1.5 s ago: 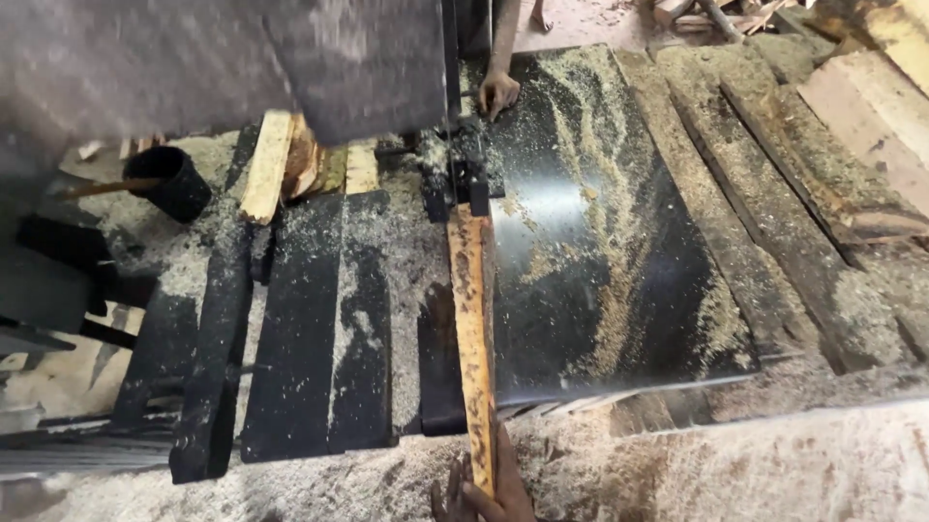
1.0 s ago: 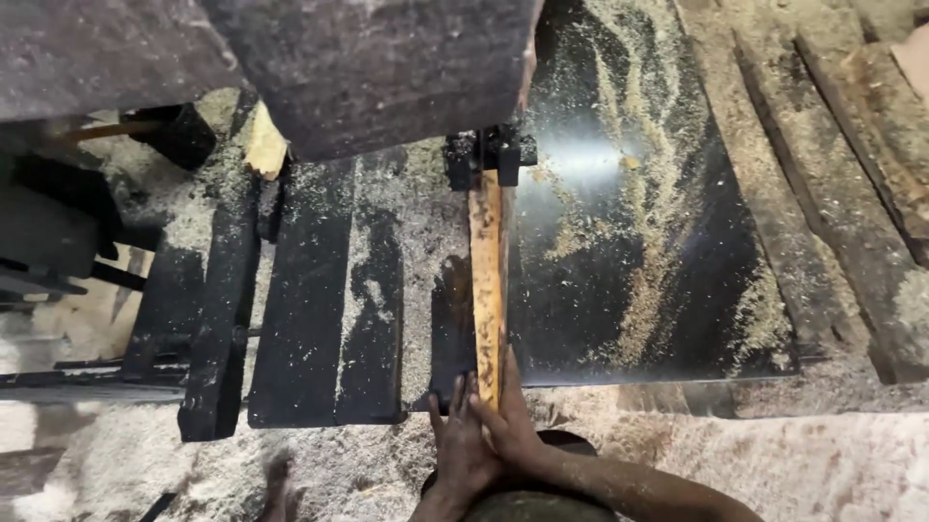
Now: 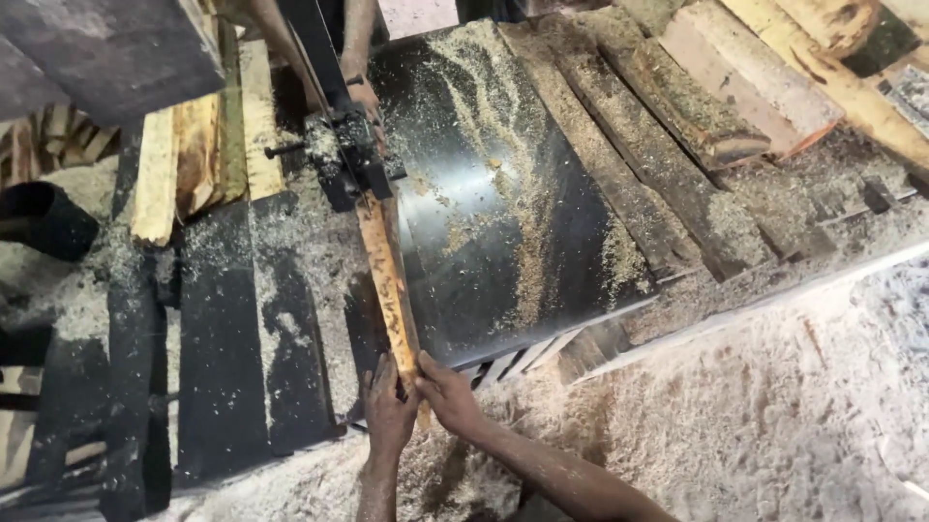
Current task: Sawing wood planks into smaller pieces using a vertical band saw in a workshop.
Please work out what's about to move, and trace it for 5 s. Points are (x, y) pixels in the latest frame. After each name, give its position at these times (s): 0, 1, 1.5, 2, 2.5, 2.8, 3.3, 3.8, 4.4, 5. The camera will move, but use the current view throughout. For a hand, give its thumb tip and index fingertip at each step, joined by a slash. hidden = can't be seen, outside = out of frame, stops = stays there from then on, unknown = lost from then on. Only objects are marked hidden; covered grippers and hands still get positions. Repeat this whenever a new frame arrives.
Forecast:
tapered yellow plank with bark and a knot: (386, 283) (533, 175) stops
narrow speckled wood slab: hidden (626, 108) (629, 130) (549, 312) (444, 464) (417, 420) (411, 364) (399, 324) (386, 296) (395, 309)
left hand: (423, 378)/(399, 352) (426, 380)/(374, 362) (450, 388)/(399, 368) (539, 452)/(553, 430) outside outside/(461, 519) outside/(428, 469) (468, 455)/(396, 411) (443, 404)/(380, 352) (439, 435)/(403, 390)
right hand: (418, 377)/(415, 354) (662, 191)/(679, 154) (642, 190)/(661, 183) (568, 474)/(570, 406) outside/(483, 503) outside/(440, 430) (423, 475)/(445, 393) (403, 402)/(431, 346) (395, 332)/(410, 300) (439, 431)/(439, 390)

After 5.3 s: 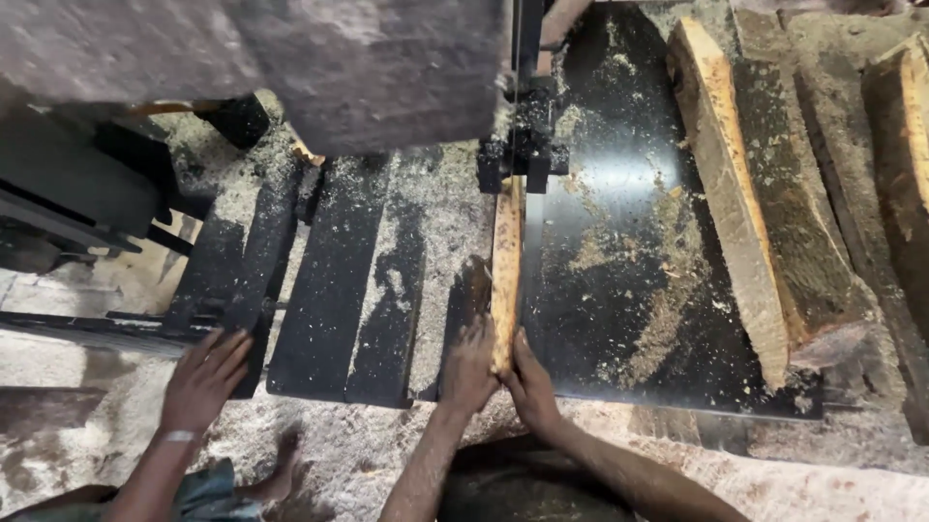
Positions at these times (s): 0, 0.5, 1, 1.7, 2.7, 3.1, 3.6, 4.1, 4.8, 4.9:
tapered yellow plank with bark and a knot: (730, 196) (681, 141) (641, 347) outside outside (416, 475) (450, 349) (481, 309) (523, 281) (535, 279)
narrow speckled wood slab: (505, 254) (477, 222) hidden hidden hidden hidden hidden hidden hidden hidden
left hand: (493, 364)/(486, 314) (482, 320)/(442, 293) (595, 519)/(559, 449) outside (240, 337)/(285, 338) (200, 333)/(235, 314) (200, 339)/(235, 324) (198, 353)/(226, 324) (215, 336)/(244, 318) (221, 337)/(249, 317)
right hand: (501, 366)/(517, 329) (650, 216)/(674, 205) (619, 395)/(640, 368) outside outside/(493, 474) (453, 513)/(494, 439) (454, 450)/(497, 387) (466, 403)/(502, 345) (470, 346)/(504, 295) (473, 334)/(508, 282)

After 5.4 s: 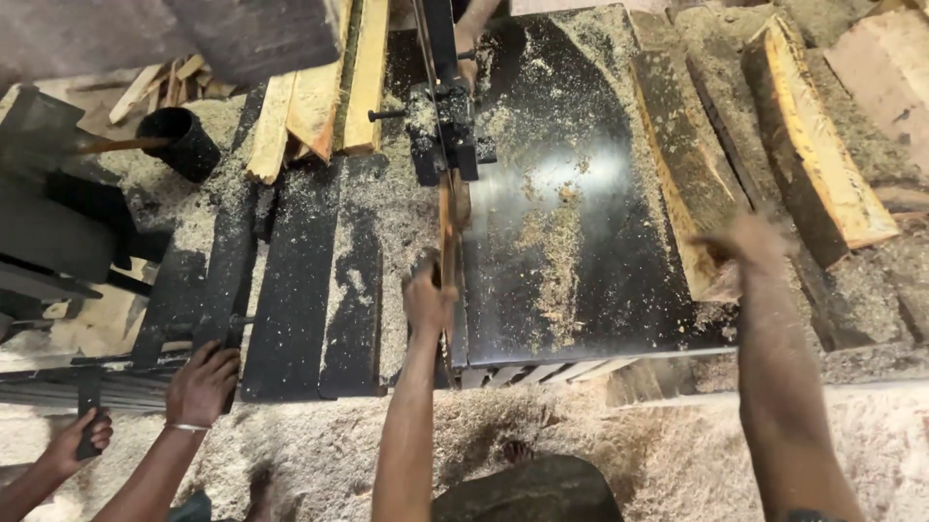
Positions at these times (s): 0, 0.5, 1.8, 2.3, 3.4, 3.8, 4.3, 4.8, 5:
tapered yellow plank with bark and a knot: (450, 203) (445, 174) (445, 174) (445, 174) (647, 193) (615, 498) outside outside outside
curved wedge-shaped slab with bark: (690, 167) (651, 250) (445, 389) (455, 317) (487, 250) (487, 250) hidden hidden hidden
left hand: (201, 355)/(224, 339) (183, 339)/(212, 322) (182, 372)/(211, 345) (200, 363)/(231, 345) (488, 387)/(450, 337) outside/(557, 443) outside outside outside
right hand: (675, 237)/(731, 198) (627, 327)/(664, 290) (496, 470)/(514, 428) (496, 400)/(506, 368) (605, 259)/(657, 230) (563, 417)/(581, 394) outside/(559, 483) outside/(554, 492) outside/(527, 510)

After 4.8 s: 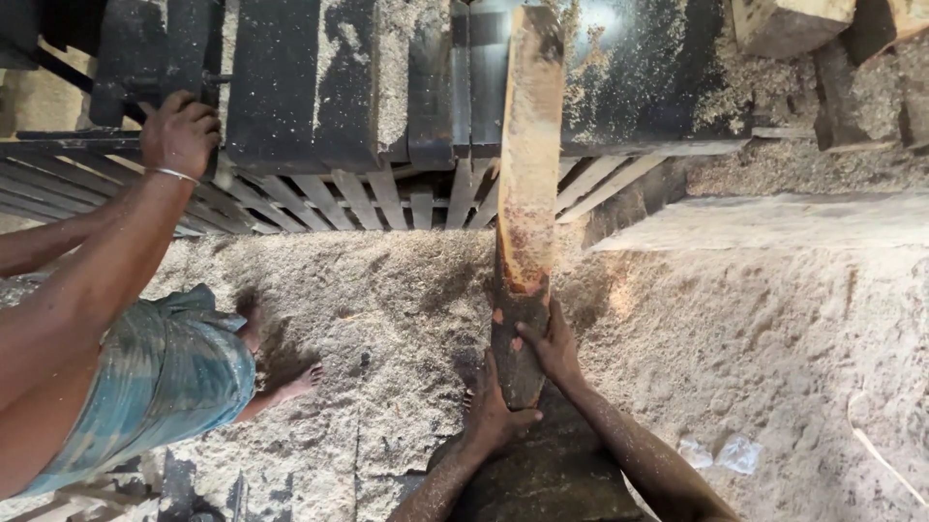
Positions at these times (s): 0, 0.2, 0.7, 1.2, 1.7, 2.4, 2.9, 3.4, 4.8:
tapered yellow plank with bark and a knot: (528, 210) (506, 209) (485, 217) (477, 158) (482, 98) (483, 65) (487, 32) (495, 16) hidden
thick flared wood block: (791, 23) (791, 23) (791, 23) (791, 23) (791, 23) (791, 23) (791, 23) (791, 23) (675, 86)
left hand: (539, 418)/(484, 353) (543, 420)/(505, 346) (486, 383)/(518, 365) (498, 351)/(499, 350) (500, 280)/(500, 280) (501, 275)/(500, 278) (500, 232)/(503, 240) (466, 210)/(480, 209) (225, 151)/(233, 132)
right hand: (521, 325)/(546, 296) (504, 342)/(522, 306) (478, 311)/(525, 261) (481, 271)/(515, 234) (481, 213)/(513, 180) (478, 231)/(509, 191) (478, 195)/(505, 156) (476, 140)/(499, 102) (656, 111)/(719, 117)

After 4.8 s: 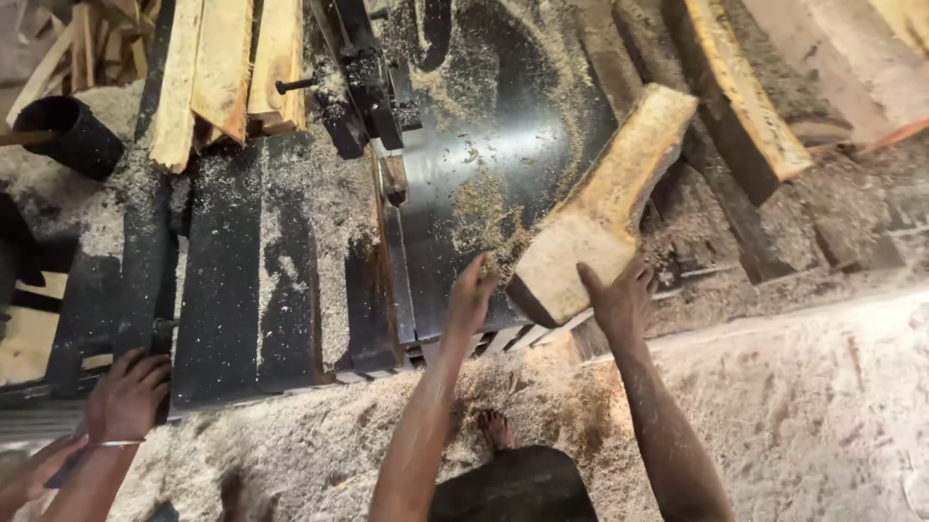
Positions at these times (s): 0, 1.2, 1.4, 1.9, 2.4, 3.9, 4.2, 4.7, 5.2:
thick flared wood block: (602, 210) (381, 458) (366, 414) (327, 356) (306, 314) (338, 182) (411, 103) stops
thin flat yellow board: hidden hidden hidden hidden hidden hidden hidden (684, 72) (512, 333)
left hand: (163, 384)/(171, 359) (113, 384)/(147, 359) (108, 388)/(149, 364) (145, 419)/(138, 380) (123, 426)/(139, 385) (399, 286)/(390, 275) (385, 286)/(361, 270) (397, 319)/(372, 303) (132, 383)/(170, 357)
right hand: (579, 265)/(644, 255) (502, 495)/(546, 438) (484, 446)/(529, 398) (464, 404)/(507, 371) (461, 380)/(499, 347) (431, 233)/(461, 211) (529, 209)/(565, 150) (698, 180)/(708, 181) (534, 406)/(549, 385)

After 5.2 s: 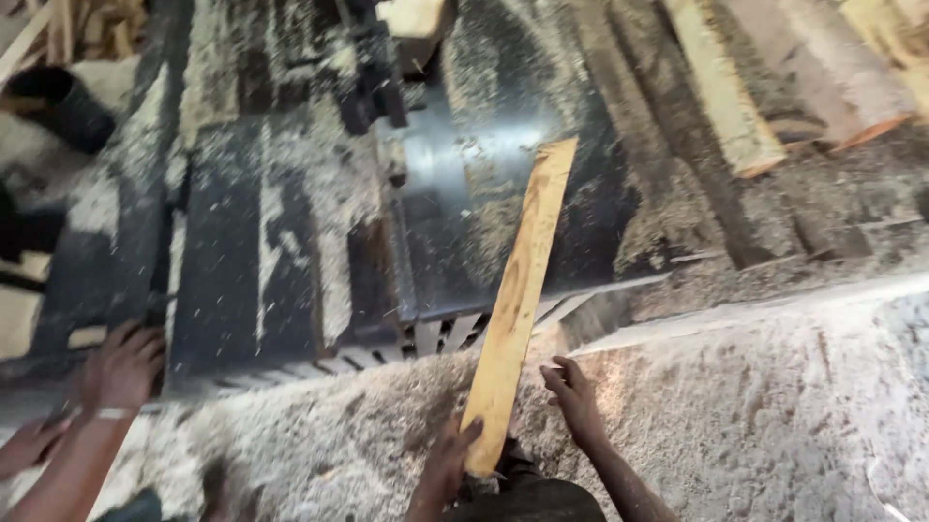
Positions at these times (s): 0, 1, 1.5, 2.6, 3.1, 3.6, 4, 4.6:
thick flared wood block: (415, 22) (415, 22) (415, 22) (564, 172) (507, 302) (421, 389) (413, 317) (408, 273)
thin flat yellow board: (518, 304) (395, 259) (384, 202) (384, 198) hidden hidden hidden hidden
left hand: (147, 330)/(183, 310) (141, 361)/(136, 323) (104, 338)/(144, 319) (420, 342)/(376, 310) (494, 407)/(487, 380) (438, 508)/(438, 460) (412, 413)/(414, 396) (384, 362)/(382, 350)
right hand: (539, 372)/(551, 356) (390, 309)/(418, 264) (381, 224)/(409, 203) (532, 193)/(572, 161) (498, 355)/(537, 293) (451, 460)/(479, 377) (432, 371)/(459, 304) (435, 329)/(468, 276)

